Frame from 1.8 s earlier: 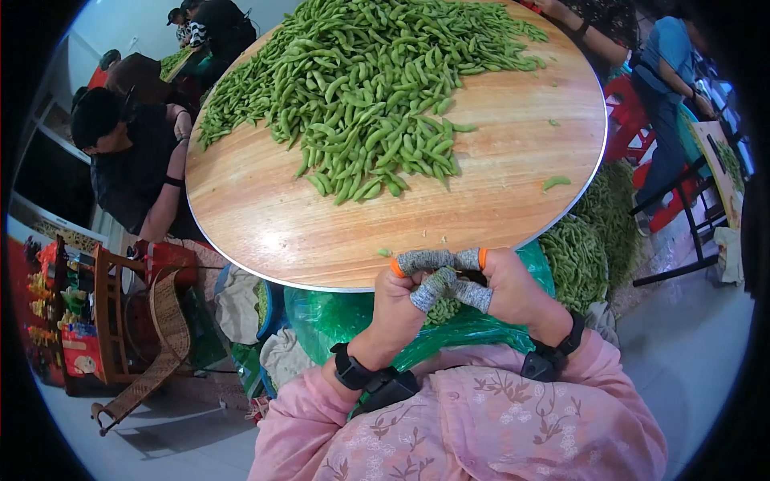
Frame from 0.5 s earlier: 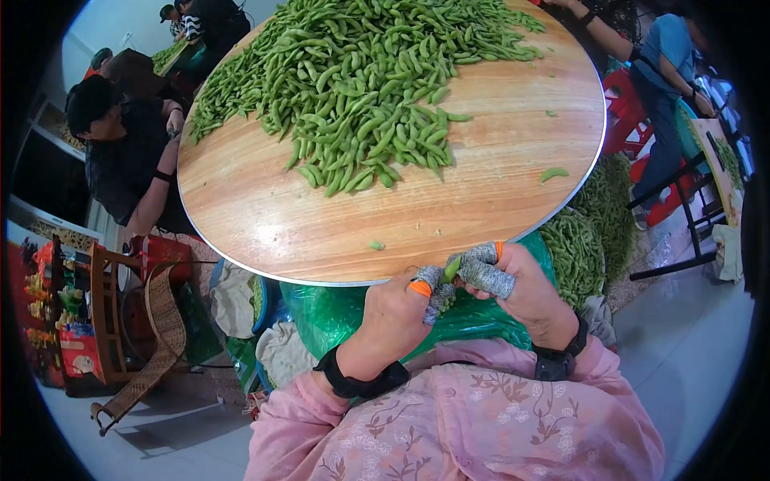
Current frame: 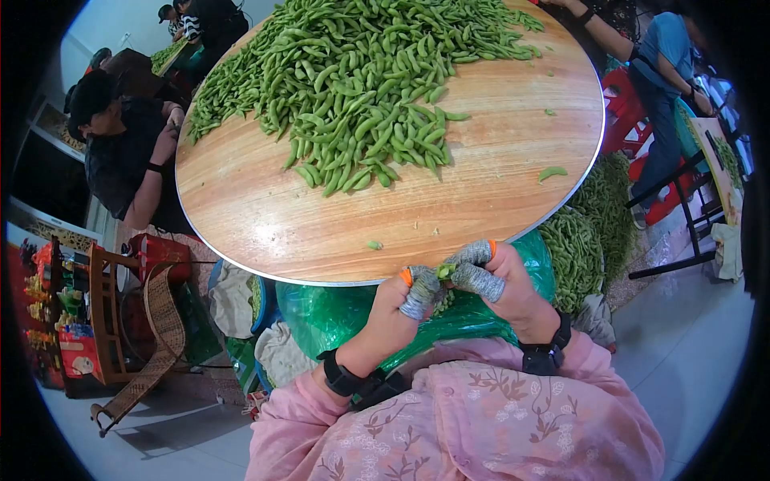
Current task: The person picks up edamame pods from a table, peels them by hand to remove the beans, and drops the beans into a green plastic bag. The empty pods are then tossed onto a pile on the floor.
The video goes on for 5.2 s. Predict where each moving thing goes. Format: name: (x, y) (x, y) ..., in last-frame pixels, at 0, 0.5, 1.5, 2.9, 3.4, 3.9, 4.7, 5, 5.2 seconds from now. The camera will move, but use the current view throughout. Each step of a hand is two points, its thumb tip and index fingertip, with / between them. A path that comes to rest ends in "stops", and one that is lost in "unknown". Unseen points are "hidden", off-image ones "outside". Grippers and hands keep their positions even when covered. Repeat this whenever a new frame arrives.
green edamame pod: hidden hidden hidden (402, 220) (415, 236) (409, 247) (412, 262) stops
left hand: (436, 285)/(440, 285) (436, 284)/(441, 303) (360, 209)/(350, 199) (383, 230)/(388, 241) (399, 247)/(403, 254) (396, 263)/(397, 267) (402, 272)/(407, 280) (409, 291)/(410, 270) (404, 288)/(402, 269)
right hand: (457, 272)/(448, 272) (451, 285)/(445, 283) (584, 230)/(582, 217) (432, 235)/(418, 224) (430, 236)/(420, 246) (422, 249)/(416, 253) (425, 266)/(415, 266) (431, 259)/(423, 265) (431, 258)/(422, 267)

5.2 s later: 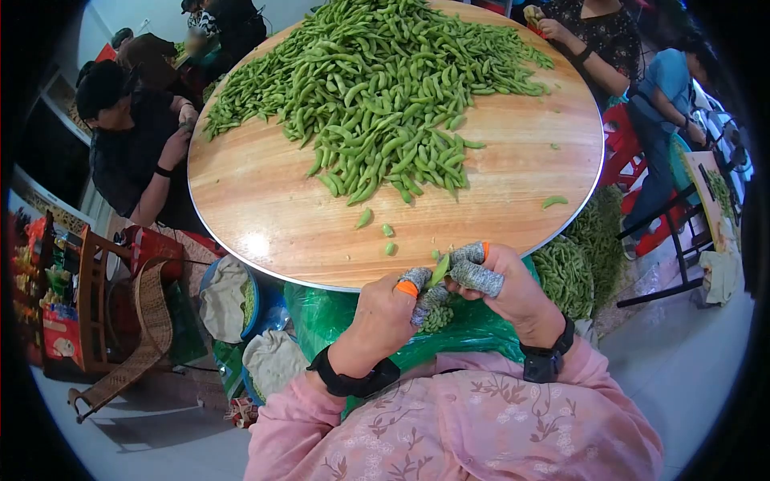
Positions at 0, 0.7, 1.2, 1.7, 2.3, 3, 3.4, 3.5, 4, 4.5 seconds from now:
green edamame pod: (440, 268) (446, 275) (440, 275) (440, 286) (434, 287) hidden hidden hidden hidden hidden
green edamame pod: (363, 218) (363, 218) (363, 218) (363, 218) (363, 218) (363, 218) (363, 218) (367, 218) (413, 240) (448, 265)
left hand: (425, 294)/(424, 276) (447, 297)/(442, 294) (423, 267)/(434, 292) (438, 285)/(441, 305) (432, 284)/(437, 285) (446, 257)/(432, 242) (400, 243)/(388, 232) (373, 219)/(360, 211) (402, 235)/(403, 230) (433, 272)/(430, 263)
right hand: (458, 265)/(447, 274) (455, 287)/(445, 284) (457, 292)/(453, 281) (456, 296)/(451, 289) (455, 300)/(447, 290) (570, 250)/(571, 242) (582, 256)/(582, 248) (579, 255)/(579, 248) (461, 271)/(452, 258) (466, 269)/(452, 266)

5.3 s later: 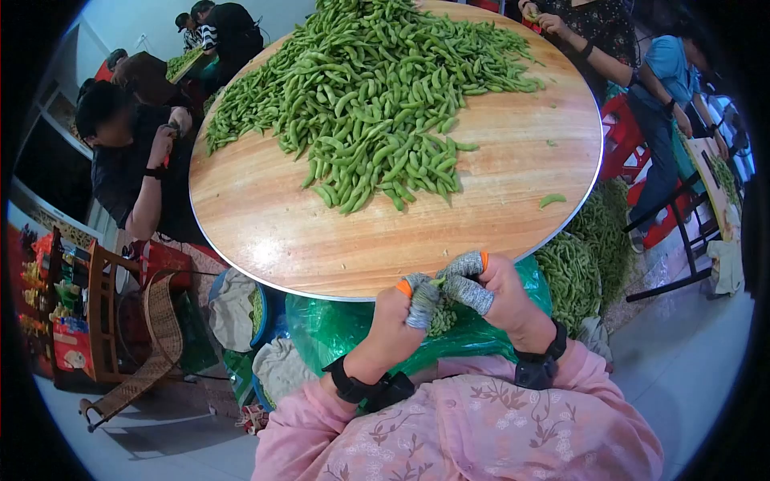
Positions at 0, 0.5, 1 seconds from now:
left hand: (436, 292)/(435, 287) (424, 289)/(431, 280) (388, 235)/(382, 225)
right hand: (448, 286)/(441, 284) (455, 289)/(452, 283) (587, 254)/(588, 248)

